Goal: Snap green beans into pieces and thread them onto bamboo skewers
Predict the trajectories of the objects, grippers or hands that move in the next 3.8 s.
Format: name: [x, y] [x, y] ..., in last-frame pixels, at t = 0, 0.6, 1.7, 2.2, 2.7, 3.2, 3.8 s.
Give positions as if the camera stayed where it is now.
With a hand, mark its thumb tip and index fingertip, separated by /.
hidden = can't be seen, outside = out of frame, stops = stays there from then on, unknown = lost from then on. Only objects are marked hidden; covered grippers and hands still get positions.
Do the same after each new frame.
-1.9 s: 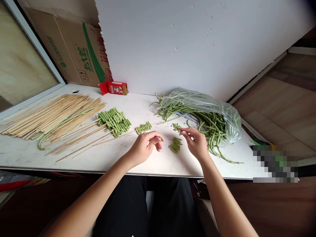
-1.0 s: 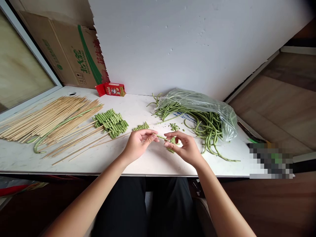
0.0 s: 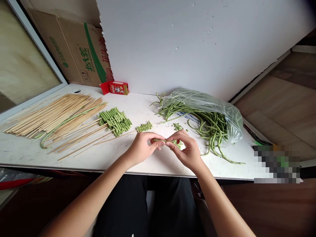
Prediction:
snapped green bean piece: [171, 142] [172, 147] [172, 145] [171, 144] [174, 137] [173, 134] [171, 133]
snapped green bean piece: [159, 140] [160, 147] [160, 145] [161, 145] [151, 139] [153, 143] [153, 143]
left hand: [165, 142]/[165, 141] [162, 149]/[165, 156] [164, 144]/[165, 149] [163, 143]/[164, 150] [158, 141]/[159, 142] [137, 135]/[138, 132] [126, 136]/[127, 137]
right hand: [166, 143]/[167, 142] [165, 150]/[167, 154] [166, 146]/[166, 148] [166, 145]/[166, 147] [172, 139]/[171, 136] [176, 133]/[171, 130] [174, 134]/[171, 134]

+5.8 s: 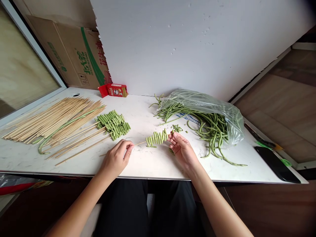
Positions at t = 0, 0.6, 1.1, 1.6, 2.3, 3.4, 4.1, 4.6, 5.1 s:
snapped green bean piece: [172, 134] [172, 134] [172, 135] [171, 135] [170, 138] [169, 139] [164, 128] [164, 130] [165, 132]
right hand: [174, 134]/[172, 134] [174, 134]/[172, 134] [173, 135]/[172, 136] [172, 136]/[171, 136] [170, 137]/[170, 139] [169, 138]/[170, 142] [179, 132]/[177, 134] [175, 156]/[176, 155] [176, 149]/[173, 150]

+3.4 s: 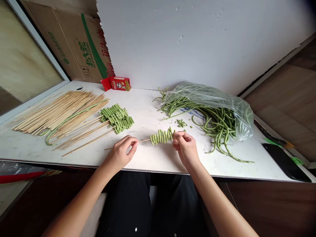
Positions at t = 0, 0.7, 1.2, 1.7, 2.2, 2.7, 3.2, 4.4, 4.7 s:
bamboo skewer loaded with bean pieces: [155, 138] [151, 131] [152, 132] [152, 133] [154, 136] stops
snapped green bean piece: [174, 134] [168, 123] [169, 125] [169, 126] [172, 130] [172, 131] stops
short green bean piece: hidden hidden [178, 148] [179, 144] [179, 130] [179, 130] [177, 130] [176, 132] [175, 132]
left hand: [136, 144]/[138, 145] [133, 140]/[134, 139] [133, 140]/[134, 140] [134, 141]/[135, 140] [135, 142]/[137, 141] stops
right hand: [174, 133]/[175, 137] [184, 127]/[182, 129] [179, 151]/[180, 150] [180, 144]/[178, 145] [182, 130]/[178, 132] [181, 130]/[178, 131] [180, 130]/[176, 132] [177, 131]/[175, 134] [176, 132]/[174, 135]

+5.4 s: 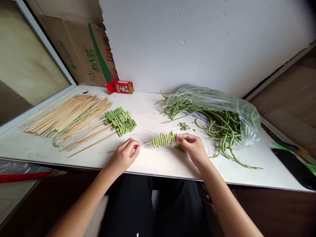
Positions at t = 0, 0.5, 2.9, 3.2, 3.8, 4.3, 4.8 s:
bamboo skewer loaded with bean pieces: [159, 141] [131, 119] [114, 117] stops
thin bamboo skewer: hidden hidden hidden hidden [143, 132] [151, 142] [157, 143]
snapped green bean piece: [174, 137] [144, 112] hidden hidden hidden hidden hidden
snapped green bean piece: [158, 144] [158, 144] [158, 144] [158, 144] [157, 144] [181, 138] [185, 137]
short green bean piece: [176, 137] [146, 111] hidden hidden hidden hidden hidden
left hand: [139, 146]/[140, 147] [112, 131]/[114, 130] [75, 122]/[70, 122] unknown
right hand: [177, 137]/[176, 139] [191, 127]/[185, 129] [193, 128]/[190, 133] [192, 132]/[189, 134] [161, 144]/[159, 143] [184, 139]/[180, 138] [188, 138]/[184, 140]

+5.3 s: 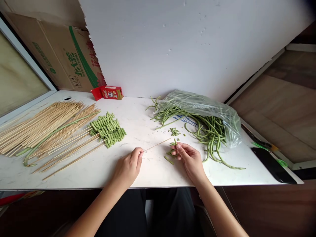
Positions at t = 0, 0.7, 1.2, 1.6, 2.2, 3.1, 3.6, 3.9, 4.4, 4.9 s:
thin bamboo skewer: [147, 149] [150, 152] [150, 153] [150, 154] [149, 155] [150, 154] [150, 155] [152, 156] [156, 156] [155, 157]
snapped green bean piece: [175, 143] [176, 143] [176, 144] [176, 145] [175, 146] [180, 144] [179, 144] [174, 150] [169, 153] [167, 154]
left hand: [142, 155]/[142, 155] [144, 157]/[145, 158] [144, 157]/[145, 158] [143, 157]/[144, 159] [142, 158]/[144, 160] [136, 158]/[143, 160] [134, 160]/[143, 161] [134, 162]/[143, 163] [135, 164]/[144, 164] [135, 164]/[143, 166]
right hand: [178, 146]/[175, 144] [180, 145]/[176, 147] [179, 145]/[176, 147] [178, 147]/[176, 148] [176, 148]/[175, 150] [181, 146]/[179, 147] [179, 146]/[178, 148] [173, 150]/[173, 154] [169, 154]/[169, 157] [168, 156]/[168, 159]

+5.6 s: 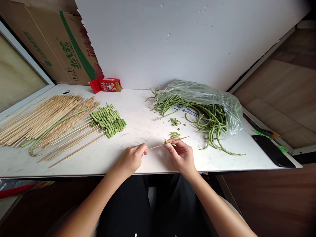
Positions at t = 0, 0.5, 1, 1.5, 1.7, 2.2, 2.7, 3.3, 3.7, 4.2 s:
thin bamboo skewer: [157, 147] [156, 145] [152, 141] stops
snapped green bean piece: [166, 142] [165, 141] [162, 137] stops
short green bean piece: hidden hidden [168, 150] [180, 137] [182, 131] stops
left hand: [139, 152]/[144, 154] [139, 150]/[145, 152] [138, 148]/[144, 148] [143, 144]/[142, 147] stops
right hand: [167, 144]/[166, 145] [166, 144]/[166, 143] [168, 151]/[167, 148] [179, 139]/[177, 139] [183, 133]/[181, 132] stops

